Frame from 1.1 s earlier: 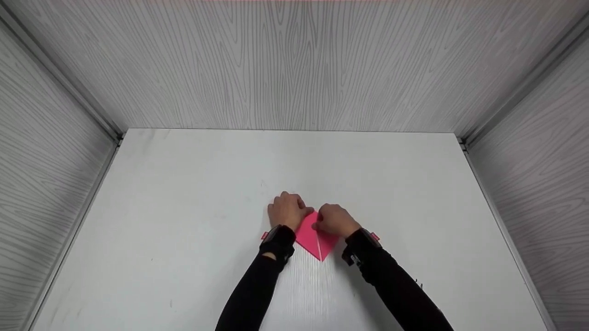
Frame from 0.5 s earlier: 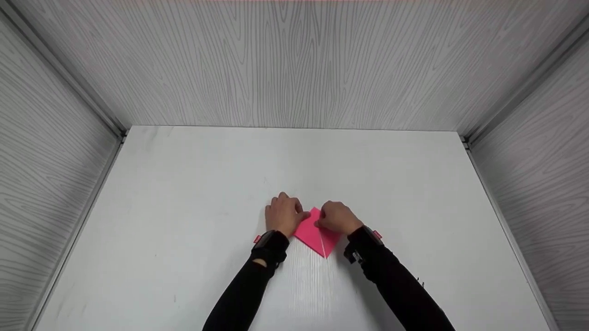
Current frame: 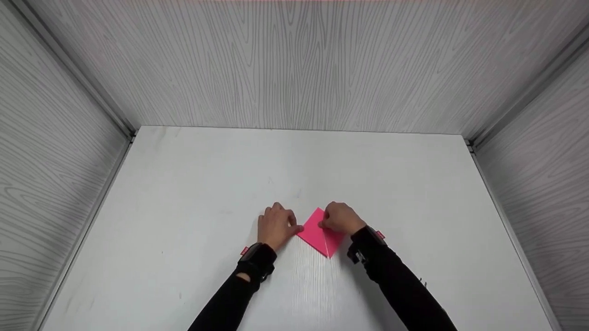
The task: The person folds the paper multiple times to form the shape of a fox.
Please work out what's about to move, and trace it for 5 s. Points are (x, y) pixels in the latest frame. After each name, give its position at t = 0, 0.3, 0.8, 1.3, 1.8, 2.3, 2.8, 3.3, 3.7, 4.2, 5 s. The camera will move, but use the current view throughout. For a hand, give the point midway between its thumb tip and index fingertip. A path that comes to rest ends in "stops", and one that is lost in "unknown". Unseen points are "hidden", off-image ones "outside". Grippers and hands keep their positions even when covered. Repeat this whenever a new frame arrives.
left hand: (295, 223) (291, 228) (293, 226) (295, 221) (299, 218) (303, 211) (310, 204) (309, 207) (301, 214) (291, 225) (290, 225)

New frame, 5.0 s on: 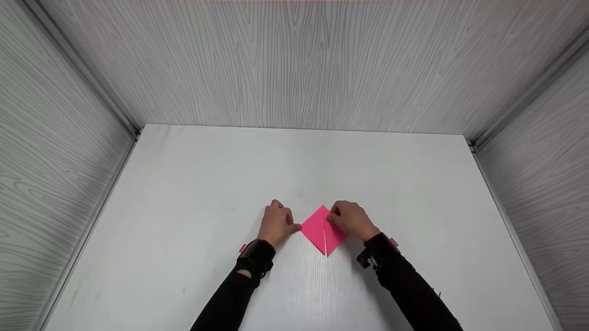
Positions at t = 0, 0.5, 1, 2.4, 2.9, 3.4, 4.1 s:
pink folded paper: (325, 230) (326, 229) (326, 229) (326, 195) (324, 203) (322, 214) (320, 217)
left hand: (292, 223) (293, 223) (293, 221) (273, 203) (273, 204) (281, 209) (307, 231)
right hand: (326, 213) (327, 209) (330, 209) (340, 190) (335, 202) (331, 220) (325, 227)

